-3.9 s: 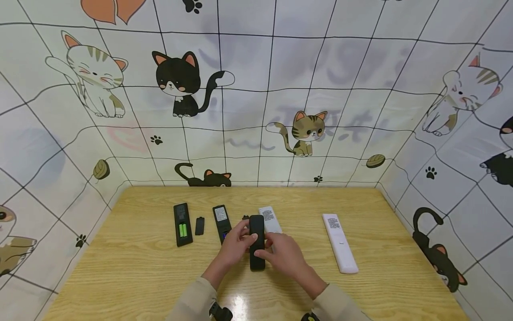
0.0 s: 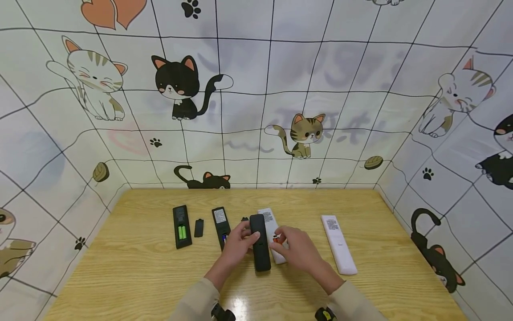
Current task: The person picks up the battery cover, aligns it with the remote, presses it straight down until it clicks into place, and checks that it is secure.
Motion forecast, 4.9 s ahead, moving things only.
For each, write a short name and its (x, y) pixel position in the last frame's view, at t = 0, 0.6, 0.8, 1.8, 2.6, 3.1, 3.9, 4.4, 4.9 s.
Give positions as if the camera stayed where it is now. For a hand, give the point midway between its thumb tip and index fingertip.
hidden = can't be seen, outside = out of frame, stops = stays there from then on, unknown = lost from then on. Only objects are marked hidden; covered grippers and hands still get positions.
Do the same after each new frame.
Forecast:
black remote with rounded ends: (260, 243) (279, 241) (287, 240) (314, 245) (311, 247) stops
left hand: (261, 227) (279, 226) (287, 226) (314, 234) (310, 238) (305, 230) (270, 217) (265, 223) (269, 223)
right hand: (276, 239) (309, 228) (319, 225) (331, 228) (328, 229) (325, 231) (308, 236) (301, 239) (302, 241)

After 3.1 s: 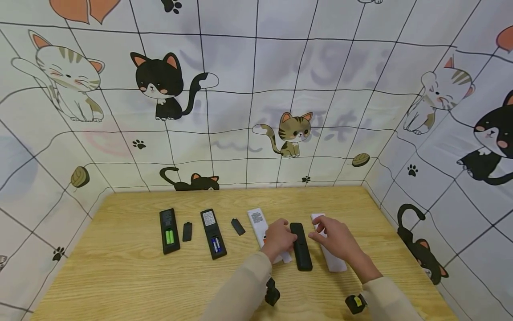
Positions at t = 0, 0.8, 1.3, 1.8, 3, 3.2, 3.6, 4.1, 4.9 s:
left hand: (295, 230) (260, 217) (255, 224) (259, 224) (261, 222) (262, 221) (263, 220) (264, 220) (267, 216)
right hand: (314, 230) (298, 235) (291, 239) (293, 241) (283, 249) (284, 250) (284, 250) (286, 250) (290, 248)

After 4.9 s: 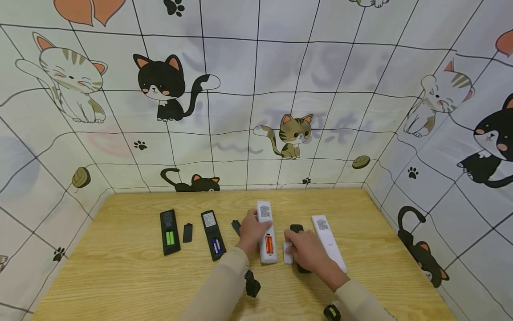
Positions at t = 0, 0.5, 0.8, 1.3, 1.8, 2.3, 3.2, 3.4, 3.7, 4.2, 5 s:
white remote with orange batteries: (267, 233) (265, 231) (258, 232) (247, 236) stops
white battery cover: (288, 253) (288, 252) (285, 252) (280, 253) (272, 255) (270, 256) (259, 254) (254, 254) (248, 254) stops
left hand: (268, 217) (266, 213) (260, 214) (249, 217) stops
right hand: (291, 249) (290, 247) (288, 248) (283, 249) (274, 250) (272, 250) (261, 248) (256, 248) (248, 246) (247, 246) (247, 251)

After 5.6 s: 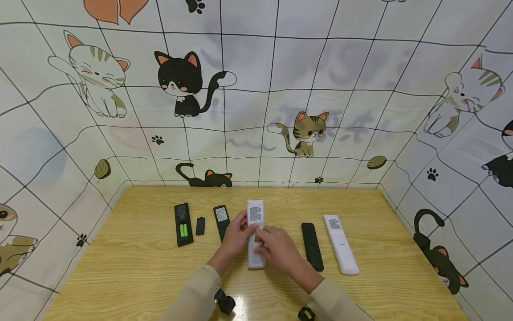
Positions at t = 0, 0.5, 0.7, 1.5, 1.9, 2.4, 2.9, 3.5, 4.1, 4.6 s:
right hand: (259, 248) (258, 247) (259, 246) (263, 238) (261, 238) stops

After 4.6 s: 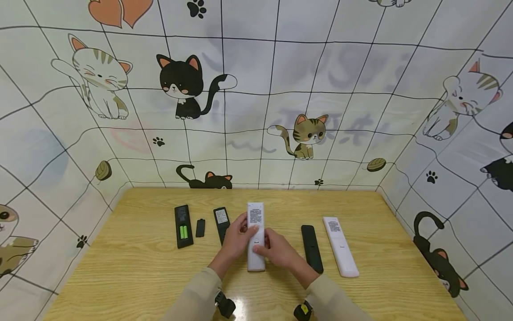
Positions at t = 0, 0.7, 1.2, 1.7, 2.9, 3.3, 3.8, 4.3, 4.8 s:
white remote with orange batteries: (256, 236) (254, 236) (256, 237) (259, 237) (287, 242) stops
white battery cover: (256, 253) (255, 253) (256, 254) (259, 255) (289, 258) stops
left hand: (258, 218) (256, 218) (259, 219) (261, 219) (286, 224) (289, 227) (289, 229) (285, 232) (281, 229)
right hand: (259, 243) (256, 240) (258, 243) (262, 242) (316, 229) (320, 231) (320, 235) (318, 236) (314, 238)

